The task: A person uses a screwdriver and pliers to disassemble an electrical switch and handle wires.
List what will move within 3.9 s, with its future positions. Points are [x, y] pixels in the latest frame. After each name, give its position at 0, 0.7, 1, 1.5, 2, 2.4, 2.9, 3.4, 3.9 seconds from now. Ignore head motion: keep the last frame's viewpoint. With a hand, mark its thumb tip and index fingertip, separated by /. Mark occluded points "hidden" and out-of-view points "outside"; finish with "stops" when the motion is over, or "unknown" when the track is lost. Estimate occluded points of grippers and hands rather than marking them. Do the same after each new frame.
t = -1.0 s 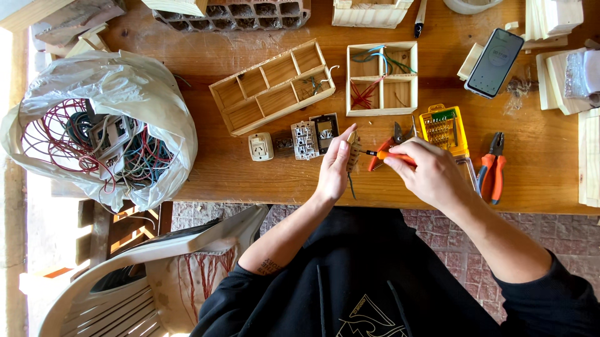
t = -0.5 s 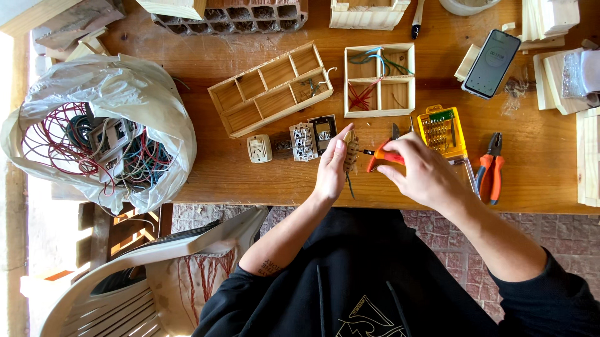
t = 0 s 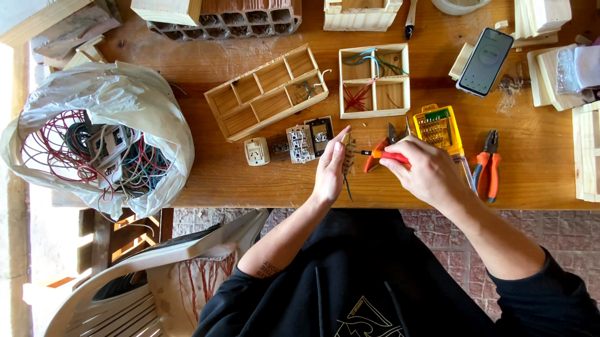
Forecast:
orange-handled screwdriver: [386, 156] [386, 162] [381, 159] [379, 166] [397, 176] [412, 189] [418, 192] [415, 174] [388, 162]
beige electrical switch with terminals and wire: [348, 154] [345, 156] [342, 155] [339, 156] [319, 154] [351, 153] [359, 142] stops
left hand: [337, 142]/[346, 126] [340, 146]/[348, 127] [333, 144]/[342, 127] [332, 145]/[341, 129] [319, 143]/[322, 138] [350, 137]/[344, 139] [359, 133]/[352, 134] [343, 167]/[336, 162] [312, 182]/[308, 178]
right hand: [386, 162]/[387, 151] [381, 162]/[384, 167] [378, 163]/[380, 155] [374, 166]/[378, 171] [392, 179]/[399, 174] [408, 192]/[414, 189] [420, 196]/[421, 192] [412, 183]/[416, 174] [384, 173]/[390, 160]

